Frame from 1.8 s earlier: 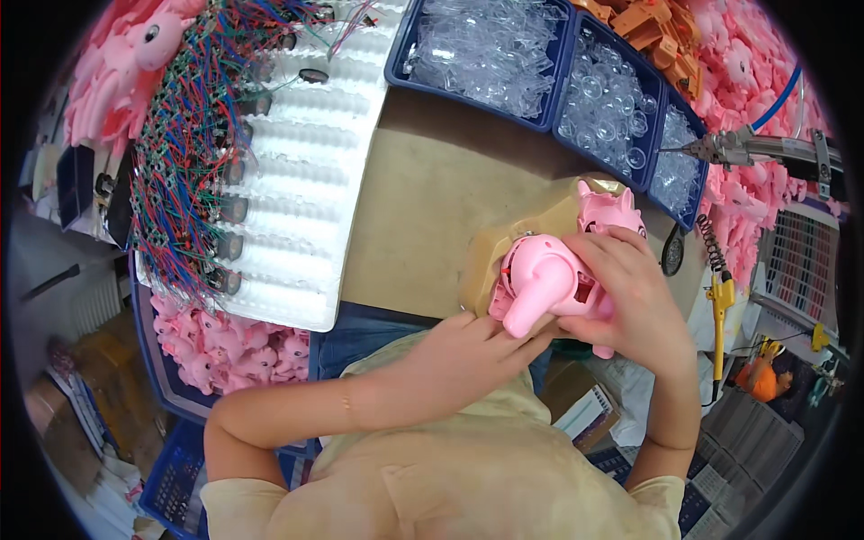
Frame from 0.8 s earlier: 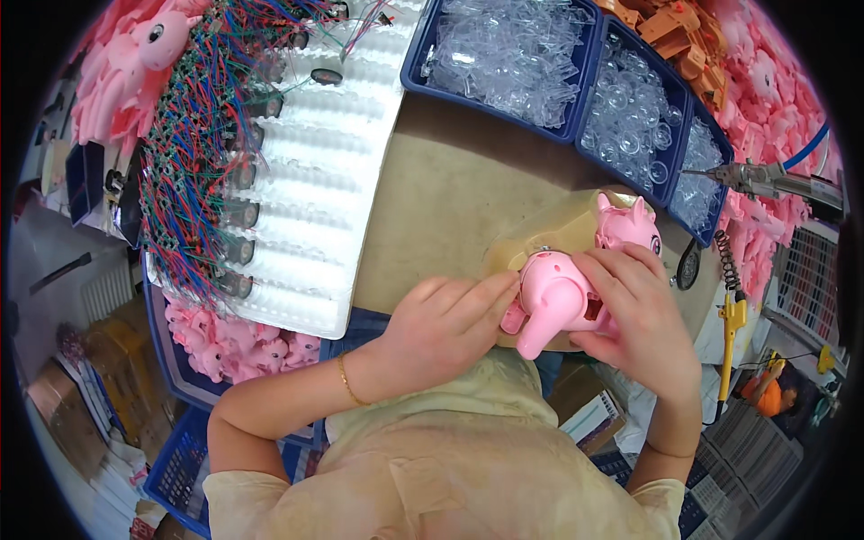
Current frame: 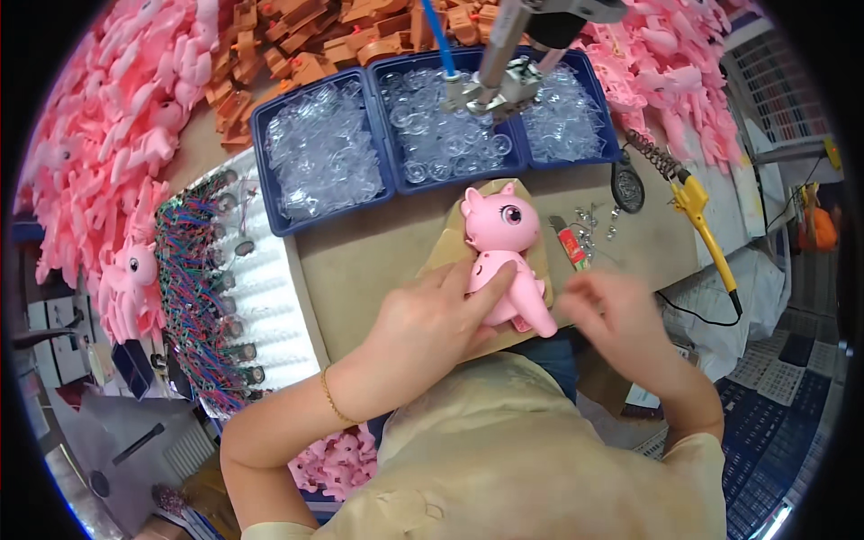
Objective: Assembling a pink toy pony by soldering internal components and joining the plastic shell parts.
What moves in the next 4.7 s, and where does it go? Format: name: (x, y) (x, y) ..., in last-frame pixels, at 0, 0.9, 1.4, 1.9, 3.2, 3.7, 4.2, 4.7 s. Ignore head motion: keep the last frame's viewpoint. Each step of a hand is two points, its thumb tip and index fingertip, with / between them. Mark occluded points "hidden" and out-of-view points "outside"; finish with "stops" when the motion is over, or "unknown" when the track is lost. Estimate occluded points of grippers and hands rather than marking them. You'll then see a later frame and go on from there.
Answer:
pink pony shell / toy body: (497, 270) (503, 264) (504, 257) (502, 255) (506, 259) (506, 256) (514, 252) (504, 252)
black hanging power screwdriver: (533, 27) (533, 27) (533, 27) outside (756, 111) (752, 153) (811, 270) (750, 278)
left hand: (488, 332)/(508, 259) (510, 323)/(511, 262) (508, 317)/(518, 260) (522, 296)/(510, 236) (515, 288)/(506, 225) (497, 285)/(504, 224) (496, 280)/(505, 216) (496, 273)/(513, 219)
right hand: (544, 327)/(544, 309) (472, 185)/(483, 182) (536, 162)/(536, 191) unknown

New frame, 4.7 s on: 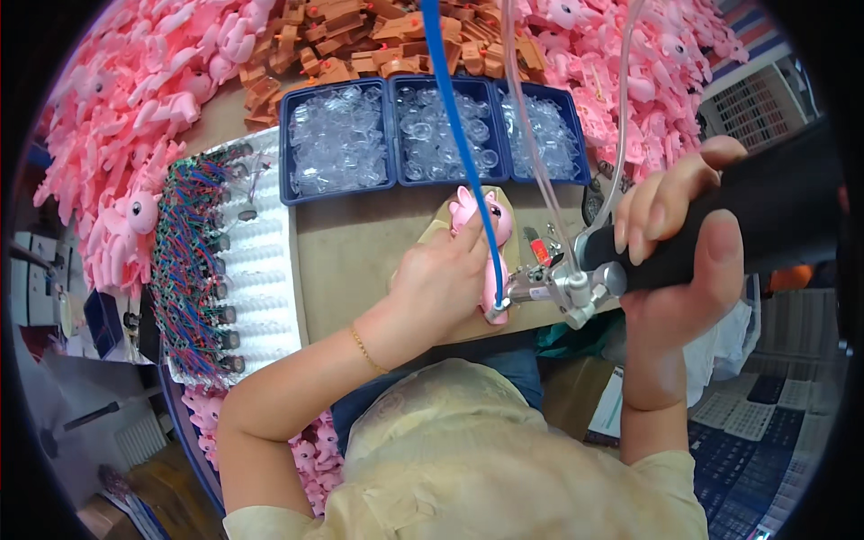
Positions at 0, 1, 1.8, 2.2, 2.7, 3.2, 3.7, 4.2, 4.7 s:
black hanging power screwdriver: (689, 236) (635, 144) (611, 167) (671, 145) (630, 213) (583, 110) (545, 52) stops
left hand: (474, 269)/(492, 222) (443, 308)/(446, 278) (363, 122)/(361, 119) (340, 180)/(339, 176) (457, 373)/(453, 364) (439, 358)/(439, 339) (467, 348)/(482, 261) (436, 310)/(440, 260) (443, 328)/(446, 280)
right hand: (732, 210)/(684, 113) (618, 45)/(583, 24) (616, 14)/outside unknown

